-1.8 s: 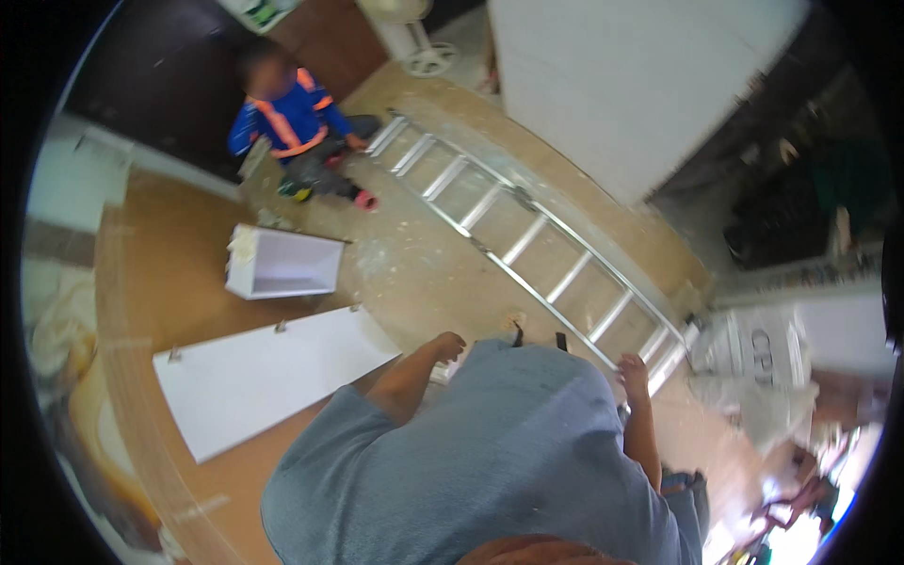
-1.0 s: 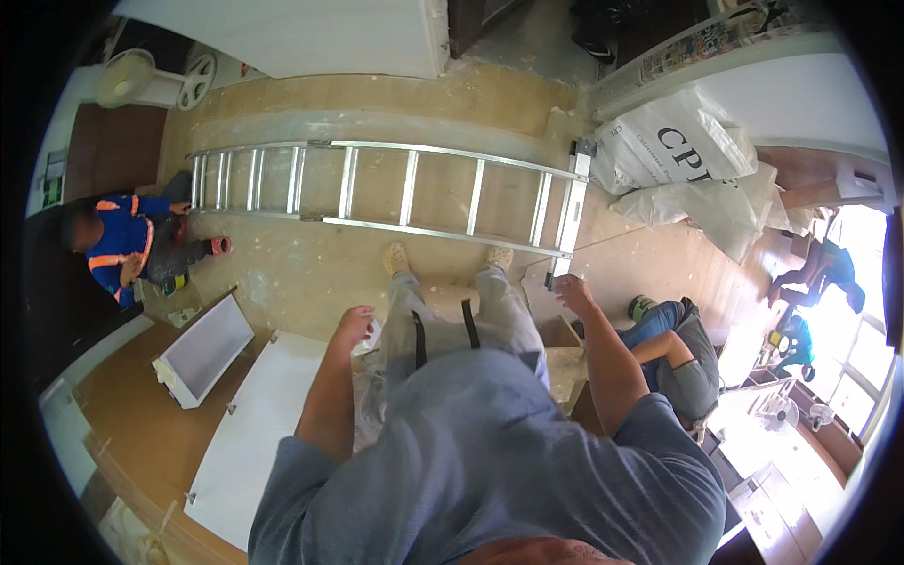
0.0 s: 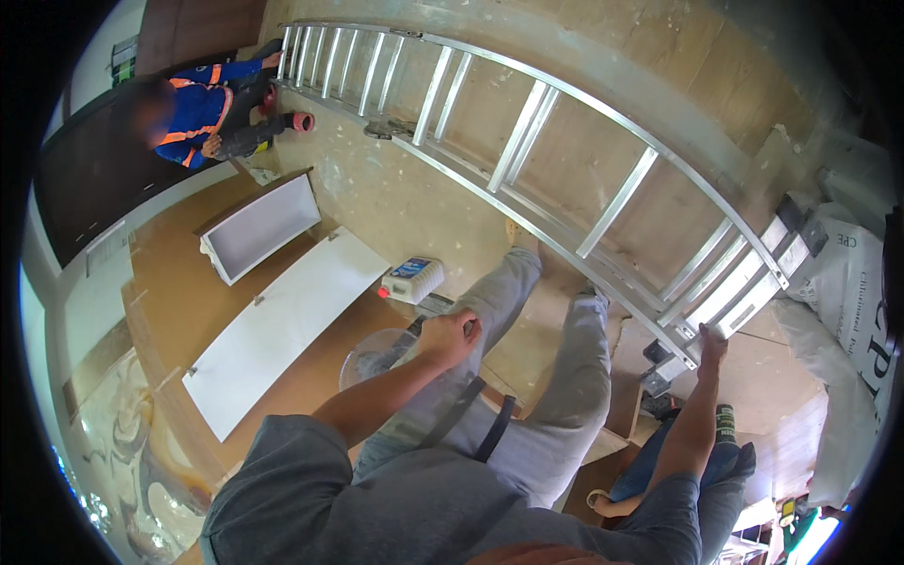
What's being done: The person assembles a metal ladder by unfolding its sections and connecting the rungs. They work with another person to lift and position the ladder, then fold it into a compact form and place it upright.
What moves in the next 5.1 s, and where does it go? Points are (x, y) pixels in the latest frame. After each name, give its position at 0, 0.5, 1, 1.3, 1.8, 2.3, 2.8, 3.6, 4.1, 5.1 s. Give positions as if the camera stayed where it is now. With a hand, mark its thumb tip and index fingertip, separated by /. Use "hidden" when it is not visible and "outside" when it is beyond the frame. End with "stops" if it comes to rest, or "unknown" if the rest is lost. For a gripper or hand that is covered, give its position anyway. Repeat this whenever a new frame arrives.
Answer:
folding aluminium ladder: (480, 124) (494, 121) (497, 127) (472, 121) (477, 120) (498, 130) (532, 135) (533, 135) (531, 134) (509, 120)
left hand: (478, 324)/(471, 324) (510, 298)/(501, 300) (544, 226)/(539, 227) (552, 236)/(549, 235) (541, 237)/(540, 234) (527, 224)/(535, 224) (525, 209)/(537, 208) (536, 215)/(546, 215) (536, 218)/(546, 216) (531, 222)/(540, 219)
right hand: (700, 326)/(717, 329) (703, 334)/(715, 334) (713, 342)/(726, 346) (601, 221)/(619, 206) (531, 194)/(537, 201) (593, 241)/(606, 236) (576, 252)/(594, 245) (590, 224)/(615, 232) (601, 229)/(612, 234) (590, 251)/(603, 239)

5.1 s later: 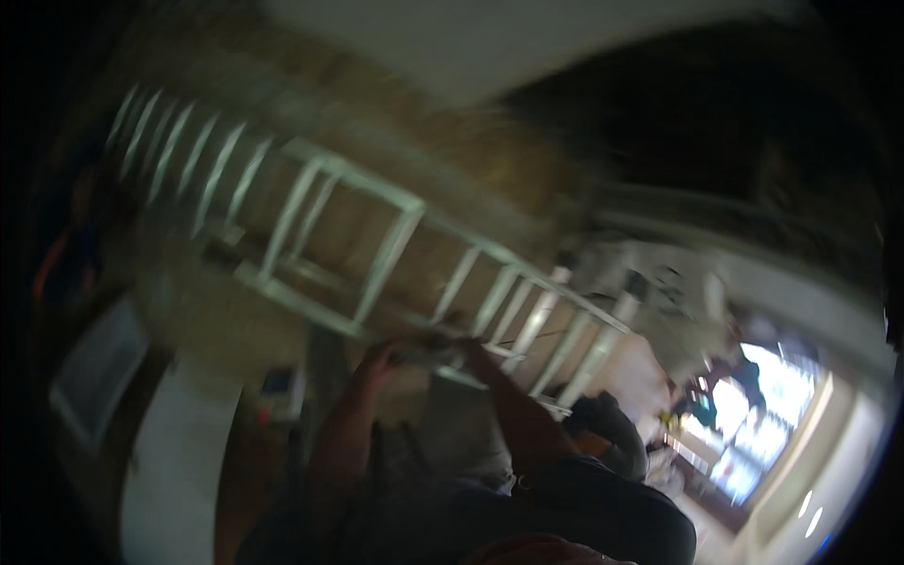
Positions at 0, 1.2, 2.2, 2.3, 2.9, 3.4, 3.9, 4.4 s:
folding aluminium ladder: (346, 247) (324, 223) stops
left hand: (391, 344)/(394, 338) (245, 256)/(258, 261) (382, 321)/(382, 322) (382, 322)/(382, 323) (380, 328)/(389, 328) stops
right hand: (451, 352)/(454, 338) (488, 348)/(494, 348) (454, 319)/(457, 301) (435, 308)/(432, 283) (258, 264)/(259, 282) (263, 265)/(259, 273) (266, 271)/(262, 272) (273, 278)/(274, 278)

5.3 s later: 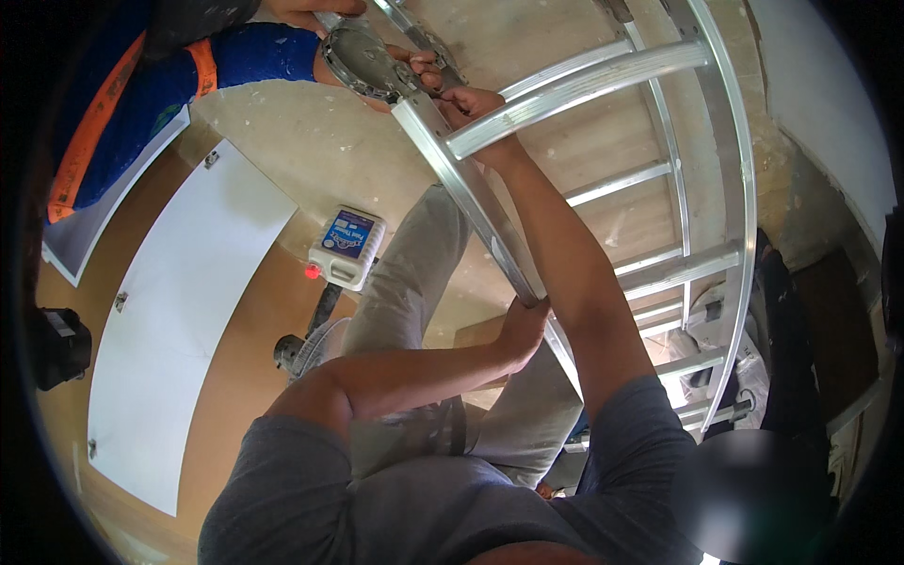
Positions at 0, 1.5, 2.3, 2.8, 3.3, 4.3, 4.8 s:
folding aluminium ladder: (568, 113) (571, 96) (564, 99) (559, 96) (563, 114) (564, 123) (609, 169)
left hand: (553, 293)/(555, 300) (547, 297)/(547, 294) (546, 295)/(546, 290) (540, 282)/(545, 282) (544, 265)/(553, 272) (608, 255)/(598, 239) (616, 275)/(608, 258)
right hand: (436, 104)/(439, 108) (655, 13)/outside (653, 4)/outside (642, 157)/(638, 129) (636, 441)/(628, 435) (621, 426)/(625, 420) (624, 481)/(627, 480)

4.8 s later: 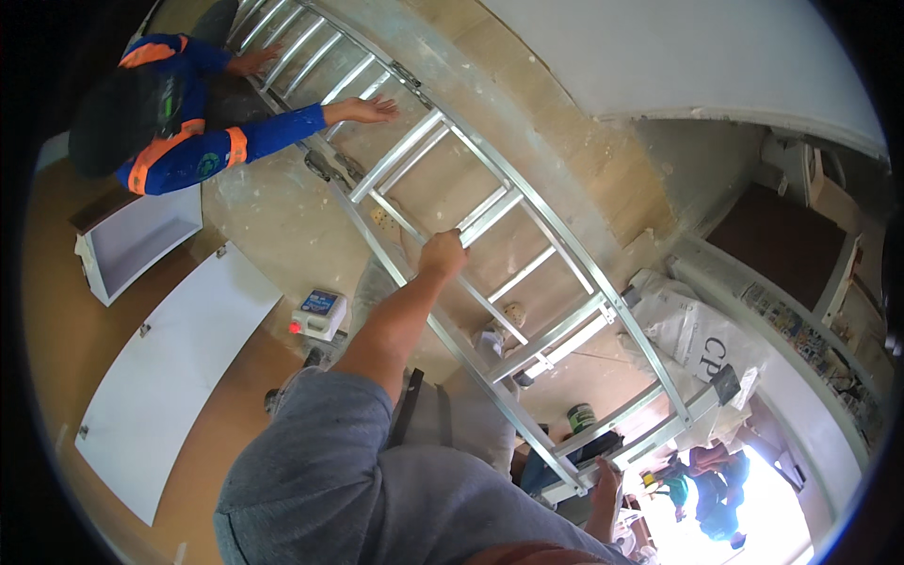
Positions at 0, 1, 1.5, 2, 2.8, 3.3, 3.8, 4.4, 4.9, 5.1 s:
folding aluminium ladder: (438, 191) (485, 239) (491, 259) (461, 235) (474, 317) (281, 255) (313, 139) (326, 108) (323, 101) (347, 99)
left hand: (464, 247)/(458, 241) (468, 254)/(453, 216) (598, 508)/(592, 477) (605, 510)/(603, 497) outside unknown
right hand: (599, 458)/(604, 459) (606, 508)/(608, 505) (626, 539)/(613, 535) outside unknown

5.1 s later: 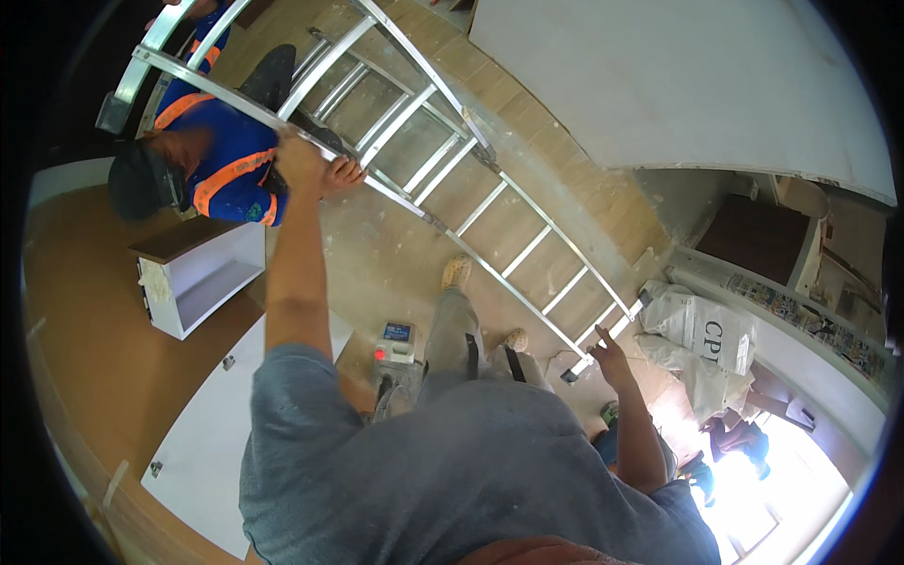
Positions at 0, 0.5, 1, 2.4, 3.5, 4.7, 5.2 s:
folding aluminium ladder: (417, 153) (449, 181) stops
left hand: (309, 147)/(293, 132) (412, 350)/(403, 345) (417, 353)/(414, 349) (419, 359)/(418, 360) (422, 363)/(417, 355) (423, 375)/(417, 369) (388, 337)/(386, 330)
right hand: (589, 352)/(597, 327) (590, 360)/(597, 339) (601, 359)/(605, 343) (592, 384)/(594, 371) (585, 384)/(587, 370) (583, 378)/(586, 365) (570, 371)/(568, 361)

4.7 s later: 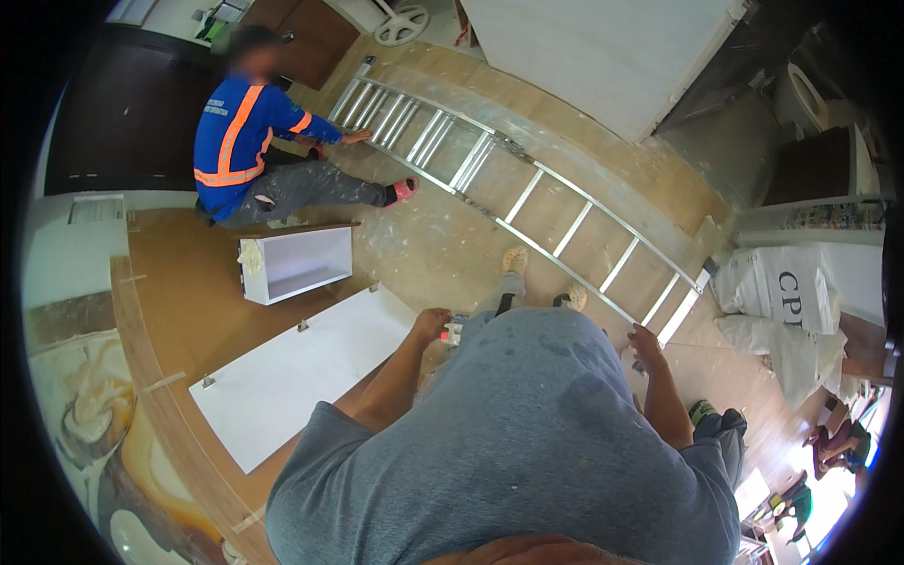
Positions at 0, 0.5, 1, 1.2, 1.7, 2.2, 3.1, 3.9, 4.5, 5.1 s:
folding aluminium ladder: (492, 178) (492, 178) (492, 178) (492, 178) (492, 178) (493, 179) (505, 181) stops
left hand: (451, 315)/(451, 314) (422, 278)/(424, 277) (439, 219)/(440, 220) (465, 237)/(466, 240) (479, 234)/(481, 236) (516, 259)/(514, 264) (544, 246)/(544, 248) (537, 202)/(531, 200) stops
right hand: (628, 334)/(633, 324) (612, 326)/(613, 320) (535, 291)/(540, 291) (532, 273)/(536, 273) (511, 241)/(518, 239) (497, 226)/(500, 227) (495, 222)/(504, 220) (538, 167)/(548, 162) (536, 164)/(547, 160) (579, 223)/(589, 228)

